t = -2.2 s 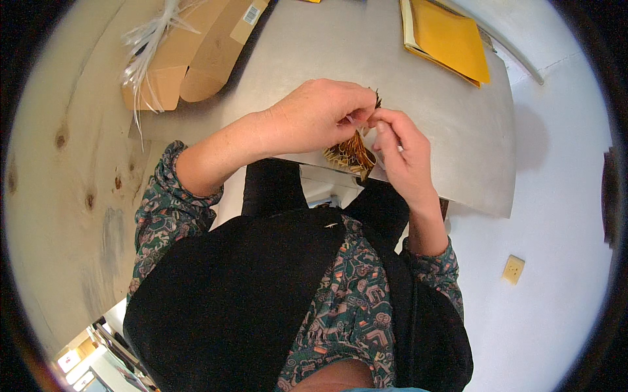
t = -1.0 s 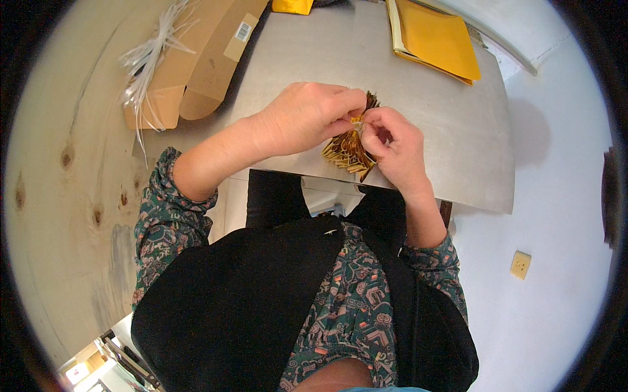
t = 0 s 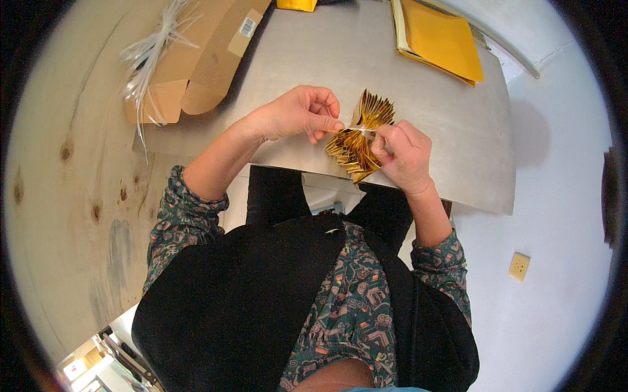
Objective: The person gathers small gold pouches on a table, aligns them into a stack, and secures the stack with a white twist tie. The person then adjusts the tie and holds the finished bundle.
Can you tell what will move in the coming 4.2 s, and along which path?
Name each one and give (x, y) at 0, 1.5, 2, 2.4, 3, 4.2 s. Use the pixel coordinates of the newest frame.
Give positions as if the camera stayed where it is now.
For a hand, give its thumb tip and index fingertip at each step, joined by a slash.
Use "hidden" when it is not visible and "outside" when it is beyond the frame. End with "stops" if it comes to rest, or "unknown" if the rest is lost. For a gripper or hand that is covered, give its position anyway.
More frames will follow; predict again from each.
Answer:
bundle of gold pouches with white tie: (361, 136) (413, 122) (408, 130) (415, 136) (349, 92) (369, 134)
left hand: (340, 127)/(335, 120) (389, 138)/(373, 56) (396, 151)/(342, 16) (398, 155)/(375, 26) (352, 100)/(389, 92) (375, 134)/(405, 121)
right hand: (381, 135)/(381, 129) (432, 164)/(486, 88) (424, 175)/(474, 101) (420, 171)/(484, 105) (346, 164)/(377, 122) (390, 170)/(386, 167)

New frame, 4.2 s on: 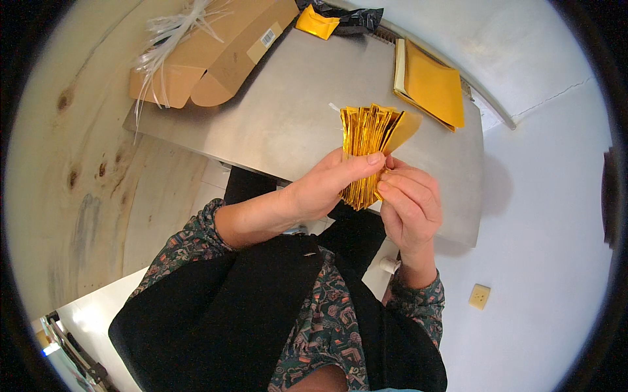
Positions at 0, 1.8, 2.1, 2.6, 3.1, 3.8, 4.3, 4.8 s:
bundle of gold pouches with white tie: (366, 155) (377, 181) (376, 180) (386, 185) (398, 156) (384, 160) (400, 150) (399, 146)
left hand: (374, 155)/(395, 149) (386, 238)/(393, 198) (382, 239)/(395, 200) (377, 232)/(383, 214) (357, 125)/(365, 92) (369, 140)/(378, 91) (401, 181)/(381, 100) (399, 163)/(388, 90)
right hand: (379, 188)/(379, 183) (414, 177)/(427, 163) (418, 183)/(427, 178) (418, 188)/(415, 137) (412, 161)/(423, 129) (424, 156)/(415, 122) (455, 160)/(427, 137) (450, 161)/(426, 138)

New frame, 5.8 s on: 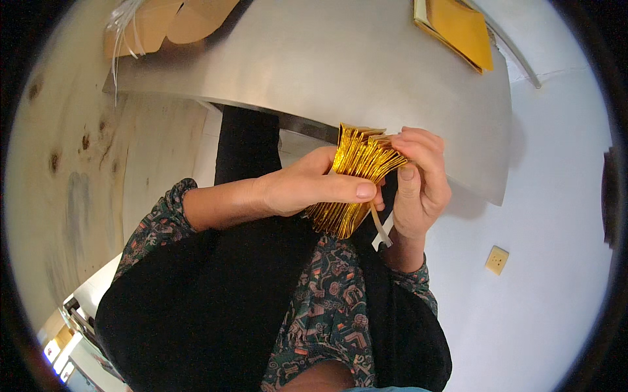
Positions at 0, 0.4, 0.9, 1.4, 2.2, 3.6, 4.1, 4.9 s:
bundle of gold pouches with white tie: (353, 178) (351, 183) (351, 193) (354, 194) (352, 177) (342, 181) (335, 191) (332, 194)
left hand: (373, 183)/(383, 181) (373, 194)/(378, 187) (377, 202)/(379, 197) (368, 214)/(375, 186) (362, 201)/(372, 171) (362, 181)/(365, 189) (356, 193)/(362, 201) (354, 199)/(362, 194)
right hand: (395, 160)/(393, 145) (396, 165)/(398, 153) (388, 176)/(393, 169) (382, 179)/(389, 162) (381, 169)/(389, 152) (367, 179)/(381, 164) (358, 195)/(372, 182) (361, 190)/(366, 173)

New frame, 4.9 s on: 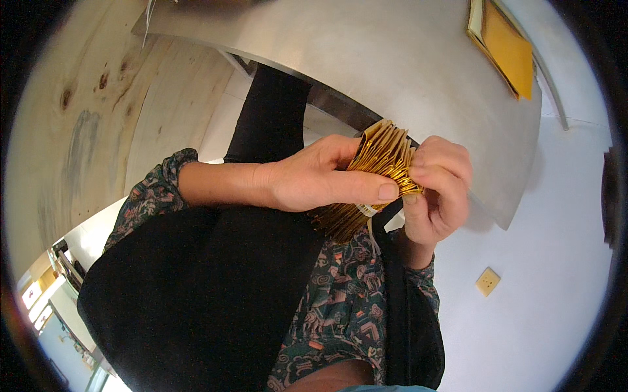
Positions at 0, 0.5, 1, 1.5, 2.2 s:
bundle of gold pouches with white tie: (369, 181) (378, 191) (386, 193) (375, 198) (381, 199)
left hand: (391, 192)/(395, 187) (375, 213)/(399, 184) (386, 205)/(402, 197) (383, 199)/(396, 197) (397, 201)/(394, 207)
right hand: (398, 184)/(410, 169) (400, 201)/(409, 181) (409, 210)/(418, 159) (388, 207)/(407, 171) (395, 205)/(412, 166)

